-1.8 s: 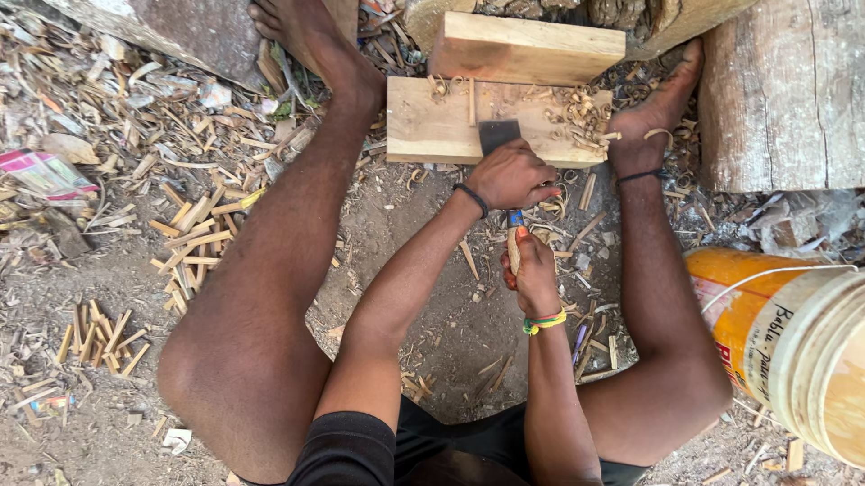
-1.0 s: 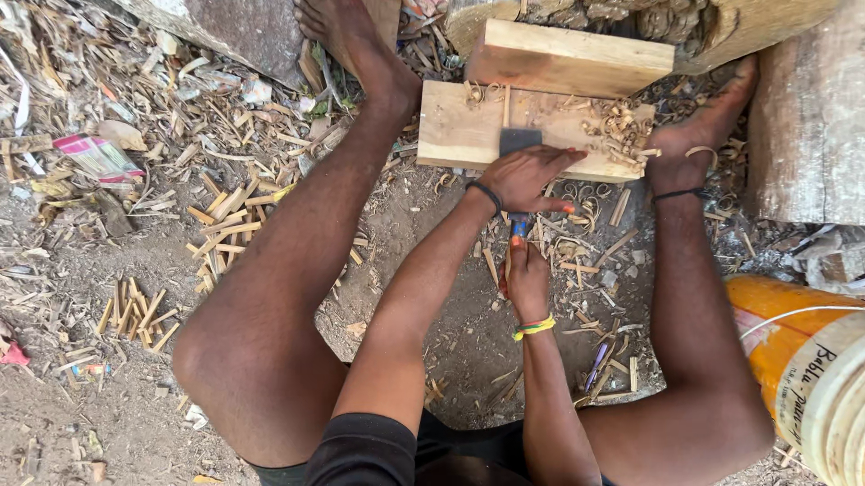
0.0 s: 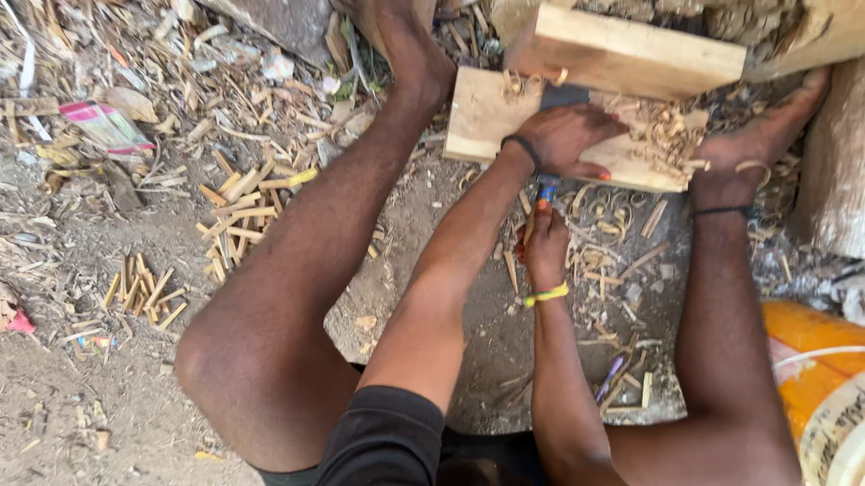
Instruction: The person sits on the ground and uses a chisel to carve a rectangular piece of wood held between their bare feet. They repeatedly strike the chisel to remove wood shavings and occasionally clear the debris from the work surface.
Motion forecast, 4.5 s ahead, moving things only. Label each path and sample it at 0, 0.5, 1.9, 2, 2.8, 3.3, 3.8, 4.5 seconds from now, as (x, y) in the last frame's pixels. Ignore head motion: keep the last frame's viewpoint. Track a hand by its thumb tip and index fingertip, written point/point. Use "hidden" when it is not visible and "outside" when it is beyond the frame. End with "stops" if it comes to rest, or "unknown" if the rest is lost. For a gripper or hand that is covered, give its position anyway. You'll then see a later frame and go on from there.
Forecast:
wide-bladed chisel with wooden handle: (547, 185) (568, 169) (556, 183) (589, 179) (586, 211) (586, 216) (550, 232) (556, 225)
short thin wooden stick: (544, 91) (544, 91) (544, 91) (544, 91) (464, 76) (158, 247) hidden hidden
left hand: (610, 180)/(624, 123) (540, 176)/(537, 126) (535, 136)/(515, 89) (544, 132)/(516, 91) (434, 74)/(422, 45) (163, 258)/(155, 261) (176, 274)/(109, 279) (276, 255)/(261, 234)
right hand: (546, 204)/(530, 219) (576, 196)/(550, 210) (730, 118)/outside (737, 114)/outside (717, 107)/(861, 73) (718, 95)/(842, 46) (644, 118)/(765, 67) (755, 122)/outside

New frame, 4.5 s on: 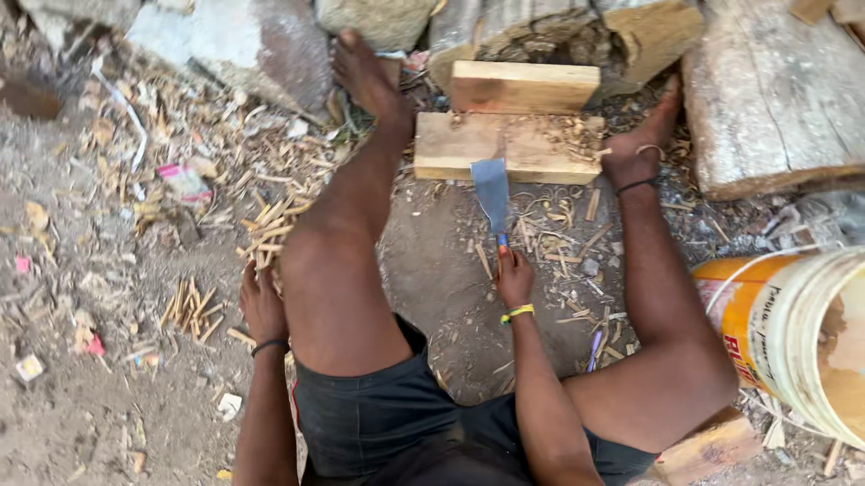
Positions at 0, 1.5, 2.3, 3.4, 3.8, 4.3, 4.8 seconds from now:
wide-bladed chisel with wooden handle: (499, 227) hidden (518, 235) (528, 230) (522, 235) stops
left hand: (277, 282)/(266, 266) (245, 297)/(232, 286) (261, 262)/(262, 265) (470, 163)/(464, 157) (472, 162)/(459, 166) (485, 169)/(469, 164) (482, 175)/(471, 168)
right hand: (606, 124)/(675, 78) (567, 96)/(582, 71) (556, 140)/(610, 93) (618, 138)/(675, 88) (618, 145)/(661, 89) (614, 141)/(658, 91) (611, 141)/(654, 92)

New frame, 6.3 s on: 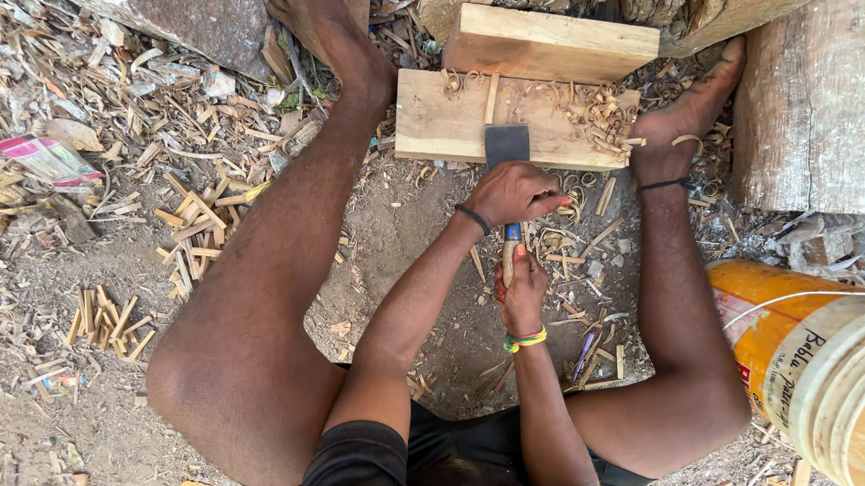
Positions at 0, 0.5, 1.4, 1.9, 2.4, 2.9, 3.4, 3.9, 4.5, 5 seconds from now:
wide-bladed chisel with wooden handle: (512, 227) (509, 227) (496, 228) (493, 220) (504, 174) (529, 199) (524, 215) (524, 222) (519, 223) (506, 216)
left hand: (567, 204)/(547, 196) (564, 203)/(539, 197) (552, 208)/(532, 197) (550, 196)/(529, 185) (569, 133)/(546, 124) (582, 177)/(566, 170) (572, 187)/(557, 181) (575, 203)/(557, 195) (570, 201)/(550, 195) (558, 195)/(541, 190)
right hand: (656, 101)/(734, 46) (658, 94)/(729, 53) (647, 107)/(723, 58) (662, 100)/(729, 53) (668, 102)/(745, 52) (654, 106)/(734, 46) (650, 100)/(733, 49) (670, 85)/(742, 41) (668, 84)/(736, 46) (677, 89)/(729, 51)

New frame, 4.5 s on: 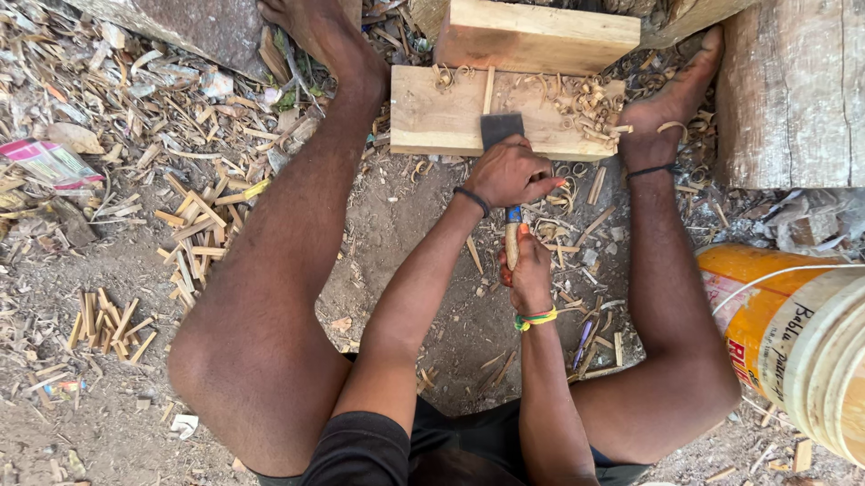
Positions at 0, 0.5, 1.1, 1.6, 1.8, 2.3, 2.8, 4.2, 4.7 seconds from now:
wide-bladed chisel with wooden handle: (514, 211) (501, 205) (495, 164) (588, 180) (554, 180) (551, 185) (529, 198) (505, 182) (528, 184)
left hand: (562, 185)/(542, 181) (550, 180)/(534, 177) (549, 130)/(533, 126) (492, 125)/(489, 93) (492, 126)/(489, 90) (487, 118)/(477, 100) (523, 130)/(495, 79) (559, 154)/(549, 147) (591, 160)/(569, 154)
right hand: (650, 70)/(712, 30) (658, 75)/(706, 37) (632, 72)/(703, 27) (659, 75)/(734, 22) (645, 88)/(720, 16) (638, 75)/(723, 20) (643, 72)/(720, 24) (513, 205)/(491, 224) (544, 204)/(515, 218)

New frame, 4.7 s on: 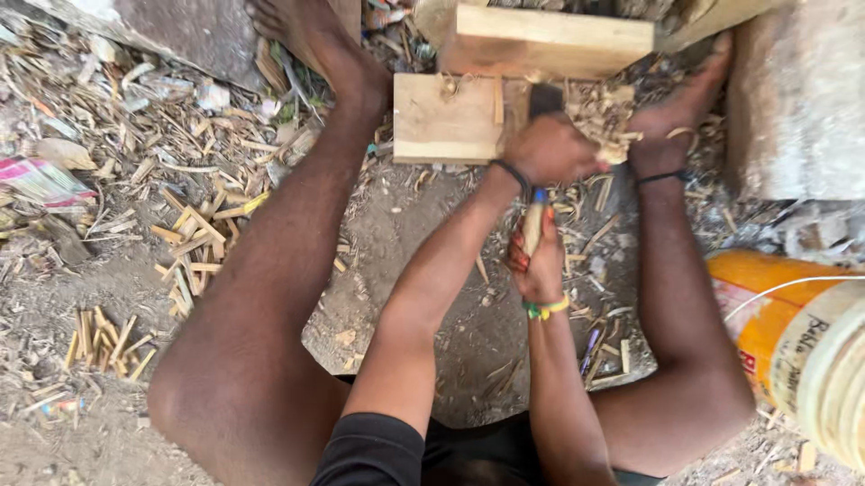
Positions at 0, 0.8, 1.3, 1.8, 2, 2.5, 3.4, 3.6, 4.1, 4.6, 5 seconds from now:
wide-bladed chisel with wooden handle: (539, 189) (533, 208) (528, 211) (516, 211) (516, 210) (517, 192) (590, 182) (593, 205) (575, 207) (554, 209) (534, 216)
left hand: (606, 167)/(584, 159) (587, 177)/(568, 173) (582, 173)/(561, 173) (574, 176)/(559, 169) (575, 176)/(559, 168) (577, 156)/(554, 154) (510, 139)/(498, 111) (501, 131)/(492, 85) (503, 126)/(494, 105) (524, 137)/(503, 80) (589, 201)/(582, 172)
right hand: (555, 210)/(524, 224) (546, 226)/(524, 242) (541, 231)/(520, 244) (521, 235)/(502, 252) (520, 234)/(501, 247) (522, 216)/(501, 231) (592, 218)/(560, 226) (599, 236)/(567, 247) (583, 240)/(555, 248) (564, 240)/(543, 253) (547, 238)/(525, 255)

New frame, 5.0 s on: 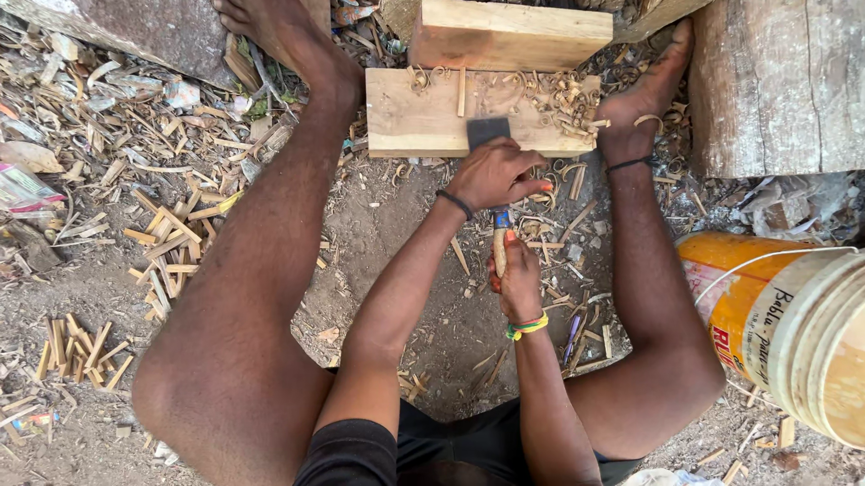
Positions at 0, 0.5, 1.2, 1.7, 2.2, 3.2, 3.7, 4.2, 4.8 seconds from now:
wide-bladed chisel with wooden handle: (500, 212) (496, 209) (482, 199) (488, 160) (519, 195) (502, 201) stops
left hand: (550, 192)/(541, 166) (542, 180)/(528, 168) (533, 166)/(523, 161) (542, 120)/(528, 119) (577, 175)/(556, 166) (548, 169)/(534, 166) stops
right hand: (514, 232)/(495, 251) (509, 232)/(491, 248) (485, 224)/(468, 241) (501, 180)/(482, 200) (531, 213)/(509, 229) (517, 221)/(499, 237) stops

